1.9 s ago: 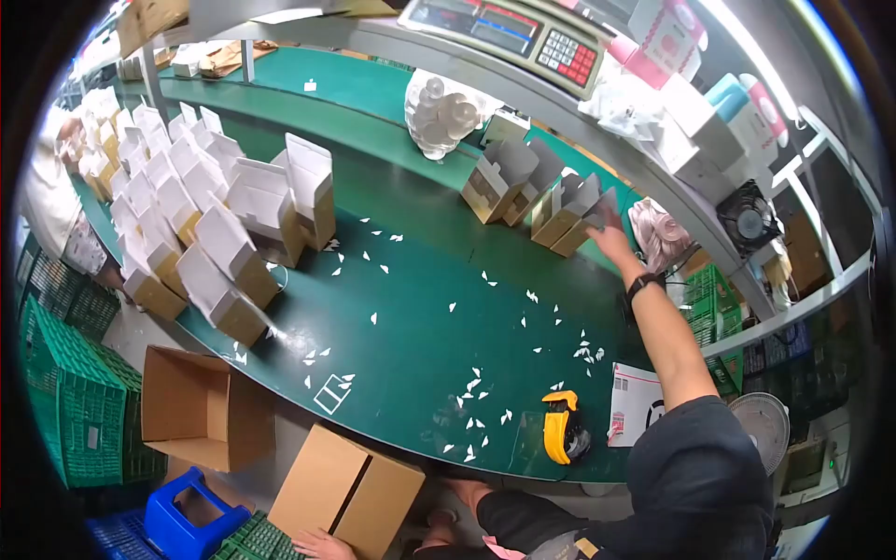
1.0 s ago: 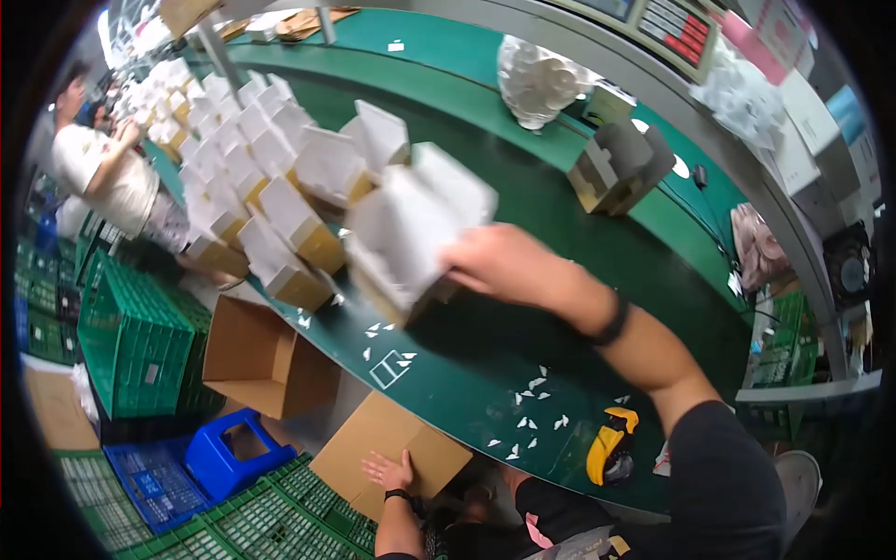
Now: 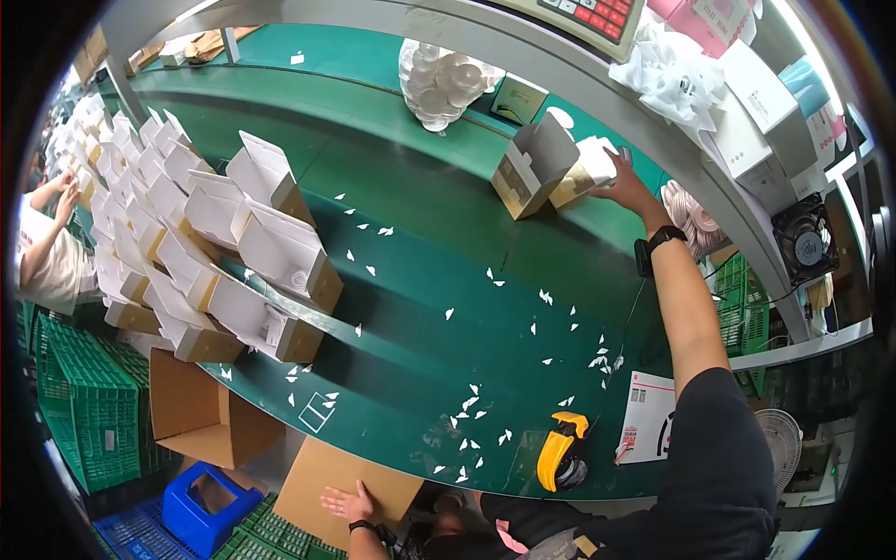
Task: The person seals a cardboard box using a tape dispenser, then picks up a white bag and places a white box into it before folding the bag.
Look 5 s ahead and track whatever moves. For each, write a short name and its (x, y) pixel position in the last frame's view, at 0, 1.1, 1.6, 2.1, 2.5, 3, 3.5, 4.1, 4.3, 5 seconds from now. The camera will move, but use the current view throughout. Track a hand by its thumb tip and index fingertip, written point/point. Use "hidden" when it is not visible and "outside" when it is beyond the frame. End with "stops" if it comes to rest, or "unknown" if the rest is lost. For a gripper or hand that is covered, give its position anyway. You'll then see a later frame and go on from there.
brown cardboard carton: (347, 493) (344, 500) (345, 497) (347, 495) (347, 493) (351, 484) (354, 476) (345, 487) (332, 487) (332, 487)
yellow tape dispenser: (561, 452) (561, 452) (561, 452) (561, 452) (561, 452) (561, 452) (561, 452) (561, 452) (561, 452) (544, 477)
small open gold-and-white box: (585, 172) (645, 230) (320, 197) (318, 219) stops
small open gold-and-white box: (532, 168) (532, 168) (532, 168) (532, 168) (517, 205) (381, 268) stops
right hand: (593, 182)/(608, 143) (679, 250)/(691, 229) (351, 248)/(323, 226) (579, 190)/(585, 170) (575, 233)/(575, 229) (471, 310)/(474, 302) (593, 446)/(607, 424) (607, 439)/(605, 439) (601, 446)/(599, 446) (621, 471)/(612, 468)

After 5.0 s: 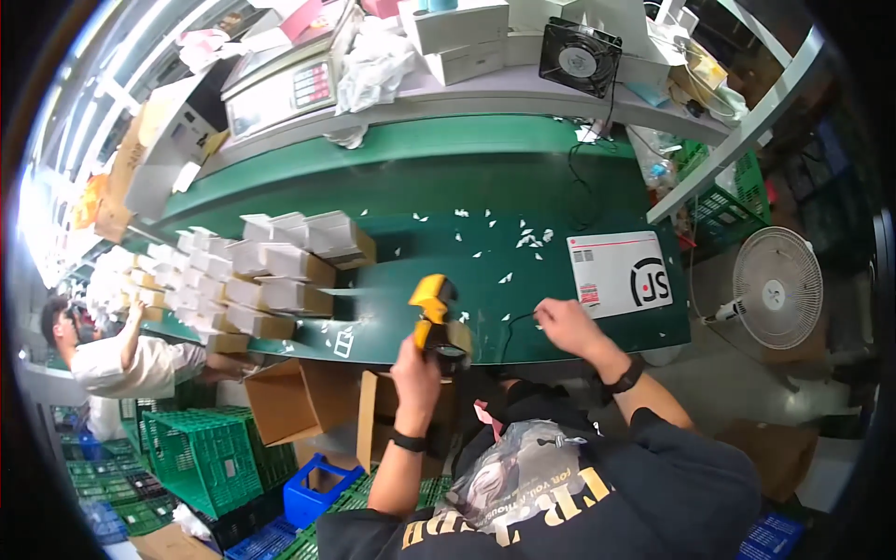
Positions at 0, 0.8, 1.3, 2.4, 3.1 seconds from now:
yellow tape dispenser: (438, 316) (352, 403) (390, 439) (372, 475) (430, 536)
left hand: (429, 348)/(420, 331) (370, 414)/(364, 395) (407, 453)/(407, 432) (358, 487)/(360, 478) (453, 551)/(453, 546)
right hand: (539, 314)/(538, 315) (415, 443)/(391, 404) (413, 460)/(363, 431) (379, 483)/(344, 466) (436, 529)/(416, 545)

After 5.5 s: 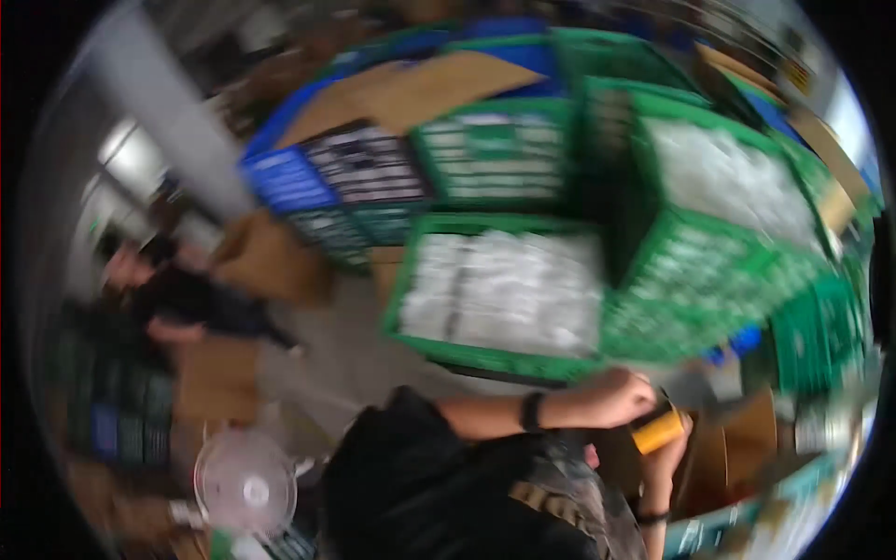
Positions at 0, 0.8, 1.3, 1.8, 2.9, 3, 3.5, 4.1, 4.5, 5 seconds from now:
yellow tape dispenser: (655, 424) (582, 408) (544, 378) (499, 378) (379, 346) (358, 335) (458, 373) (506, 393) (506, 389) (531, 396)
left hand: (645, 407)/(642, 403) (565, 392)/(562, 389) (516, 376)/(519, 363) (475, 378)/(473, 373) (285, 343)/(281, 336) (268, 341)/(264, 336) (372, 371)/(370, 369) (458, 394)/(452, 391) (461, 398)/(455, 396) (469, 351)/(469, 344)
right hand: (676, 413)/(671, 403) (585, 408)/(603, 381) (551, 389)/(565, 356) (513, 389)/(524, 357) (411, 361)/(390, 319) (394, 357)/(373, 313) (483, 399)/(478, 352) (528, 409)/(528, 366) (532, 393)/(533, 368) (535, 416)/(555, 411)

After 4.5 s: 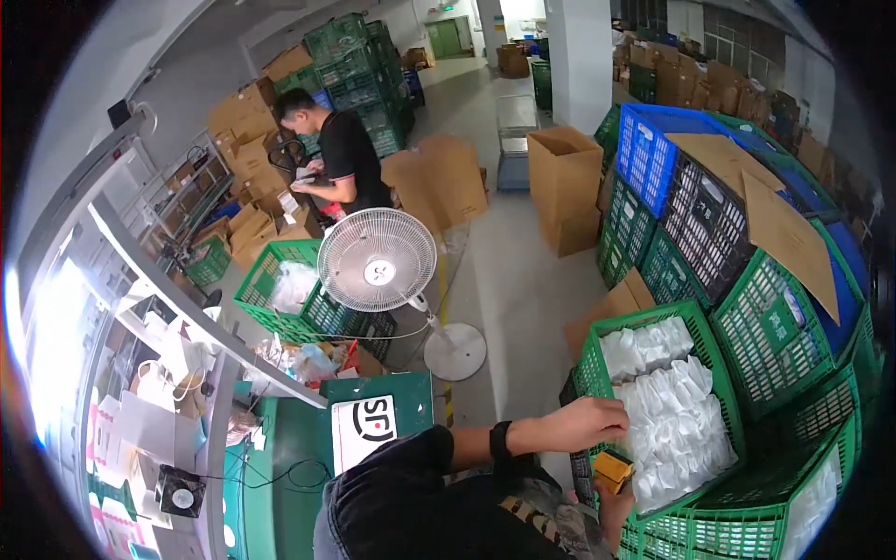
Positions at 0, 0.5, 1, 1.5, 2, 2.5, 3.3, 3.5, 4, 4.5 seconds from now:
yellow tape dispenser: (612, 466) (598, 488) (536, 557) outside outside outside (470, 372) (506, 333) (535, 292) (533, 254)
left hand: (621, 436)/(620, 430) (644, 421)/(649, 419) (625, 552)/(625, 551) outside outside outside (452, 351)/(457, 342) (487, 321)/(496, 310) (523, 240)/(532, 234) (514, 205)/(518, 203)
right hand: (597, 488)/(619, 479) (583, 499)/(585, 513) (526, 552)/outside outside outside outside (470, 386)/(475, 370) (498, 341)/(505, 336) (531, 295)/(536, 299) (531, 253)/(536, 258)

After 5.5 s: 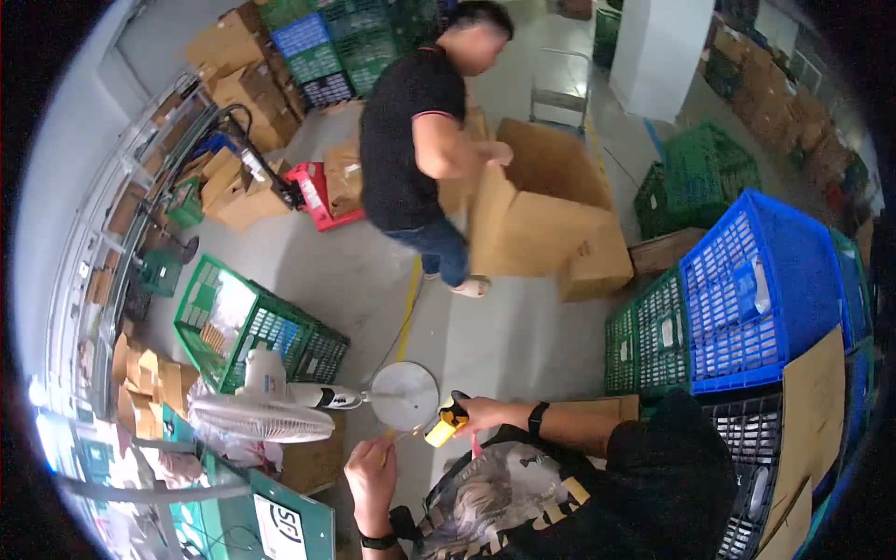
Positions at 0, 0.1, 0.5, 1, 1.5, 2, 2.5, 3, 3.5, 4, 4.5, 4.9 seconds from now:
yellow tape dispenser: (447, 421) (437, 430) (369, 511) outside outside outside outside outside stops
left hand: (390, 450)/(390, 443) (378, 467)/(376, 460) outside outside outside outside outside outside outside outside outside outside
right hand: (455, 438)/(456, 415) (448, 445)/(447, 420) (385, 521)/(370, 501) outside outside outside outside outside outside outside outside outside

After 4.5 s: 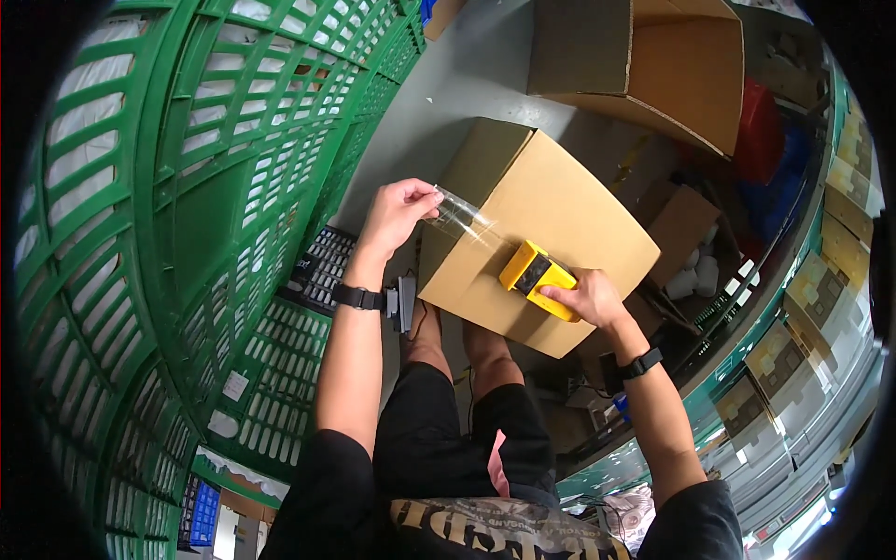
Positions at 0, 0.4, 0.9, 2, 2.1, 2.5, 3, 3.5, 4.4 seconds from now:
brown cardboard carton: (536, 238) (540, 237) (540, 236) (545, 235) (541, 236) (536, 237) (530, 240) (520, 239) (489, 227)
yellow tape dispenser: (539, 280) (539, 280) (539, 278) (535, 276) (528, 272) (515, 262) (528, 288) (570, 343) (556, 358)
left hand: (438, 196)/(439, 196) (452, 195)/(452, 196) (461, 203)/(463, 203) (496, 211)/(468, 193) (490, 206)/(464, 188) (489, 173)/(466, 174) (487, 156)/(463, 153) (481, 140)/(458, 138) (468, 108)/(440, 122)
right hand: (543, 292)/(564, 289) (542, 289)/(567, 289) (542, 289)/(567, 287) (537, 285)/(564, 287) (529, 284)/(557, 286) (516, 276)/(543, 287) (533, 298)/(554, 302) (574, 352)/(587, 353) (560, 365)/(567, 371)

